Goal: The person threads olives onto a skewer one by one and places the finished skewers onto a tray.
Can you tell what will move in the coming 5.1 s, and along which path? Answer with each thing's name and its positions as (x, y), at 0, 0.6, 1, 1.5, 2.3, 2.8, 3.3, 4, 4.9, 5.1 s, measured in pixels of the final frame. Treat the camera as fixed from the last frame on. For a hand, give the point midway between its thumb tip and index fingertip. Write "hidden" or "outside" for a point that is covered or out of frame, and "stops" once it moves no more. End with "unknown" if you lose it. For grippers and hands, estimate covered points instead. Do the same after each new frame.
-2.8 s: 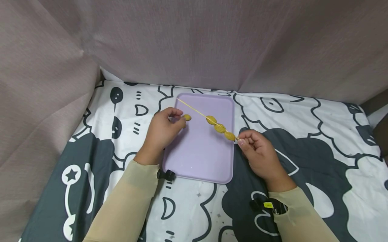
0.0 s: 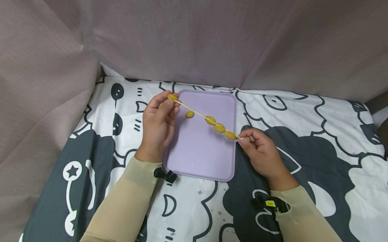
green olive: (173, 97) (170, 96) (172, 97) (177, 100) (181, 103) (183, 104) (185, 105) (188, 107) (192, 109) (193, 110)
left hand: (178, 97) (176, 96) (179, 96) (183, 100) (188, 103) (190, 105) (192, 107) (195, 109) (198, 112) (199, 113)

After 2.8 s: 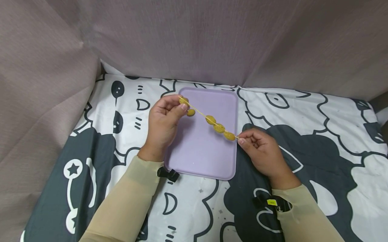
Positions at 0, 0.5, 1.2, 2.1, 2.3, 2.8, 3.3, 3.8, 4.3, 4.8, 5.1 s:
green olive: (184, 102) (186, 103) (189, 105) (194, 107) (194, 108) (197, 110) (199, 112) stops
left hand: (191, 103) (193, 105) (196, 108) (200, 111) (200, 111) (203, 114) (205, 115) (206, 116) (207, 115) (206, 113) (204, 112)

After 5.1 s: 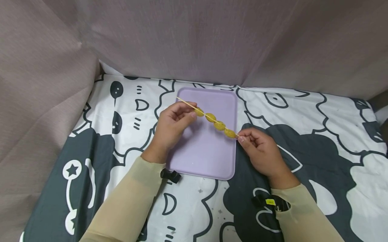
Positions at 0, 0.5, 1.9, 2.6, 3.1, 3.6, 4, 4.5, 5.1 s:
green olive: (190, 112) (190, 112) (190, 114) (187, 107) (179, 102) (175, 99) (170, 96) (168, 95) (173, 98)
left hand: (203, 112) (201, 115) (198, 115) (194, 110) (187, 104) (179, 98) (174, 95) (173, 94) (179, 98)

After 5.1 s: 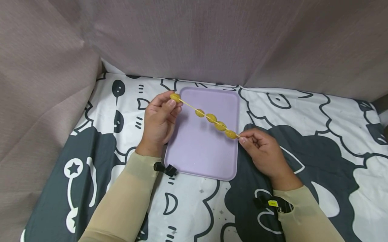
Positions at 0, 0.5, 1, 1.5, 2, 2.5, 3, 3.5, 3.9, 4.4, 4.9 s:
wooden skewer with olives: (210, 118) (210, 118) (210, 119) (210, 119) (211, 120) (211, 119) (210, 118) (206, 120) (206, 124) (216, 122) (222, 122)
green olive: (199, 113) (200, 113) (200, 114) (200, 114) (200, 114) (200, 113) (200, 112) (198, 113) (198, 114) (210, 111) (219, 112)
green olive: (176, 97) (179, 99) (181, 102) (185, 104) (188, 106) (190, 107) (189, 106) (189, 105) (191, 105) (207, 102) (217, 104)
left hand: (182, 97) (184, 100) (187, 102) (190, 105) (194, 107) (196, 107) (194, 106) (193, 105) (196, 104) (199, 106) (202, 109)
right hand: (246, 139) (246, 139) (245, 138) (245, 139) (245, 140) (244, 140) (244, 139) (238, 148) (234, 156) (234, 156) (237, 152)

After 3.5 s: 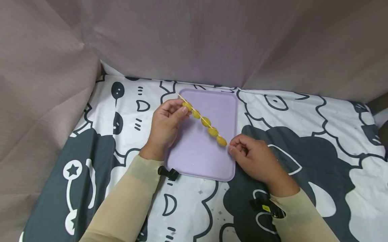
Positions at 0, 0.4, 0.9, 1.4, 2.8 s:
wooden skewer with olives: (205, 122) (204, 125) (214, 123) (220, 123) (220, 122)
green olive: (196, 114) (196, 115) (209, 112) (218, 113) (218, 112)
green olive: (187, 107) (190, 107) (206, 104) (216, 105) (218, 104)
left hand: (192, 106) (195, 106) (198, 108) (200, 111) unknown
right hand: (236, 149) (232, 157) (232, 157) (235, 153) unknown

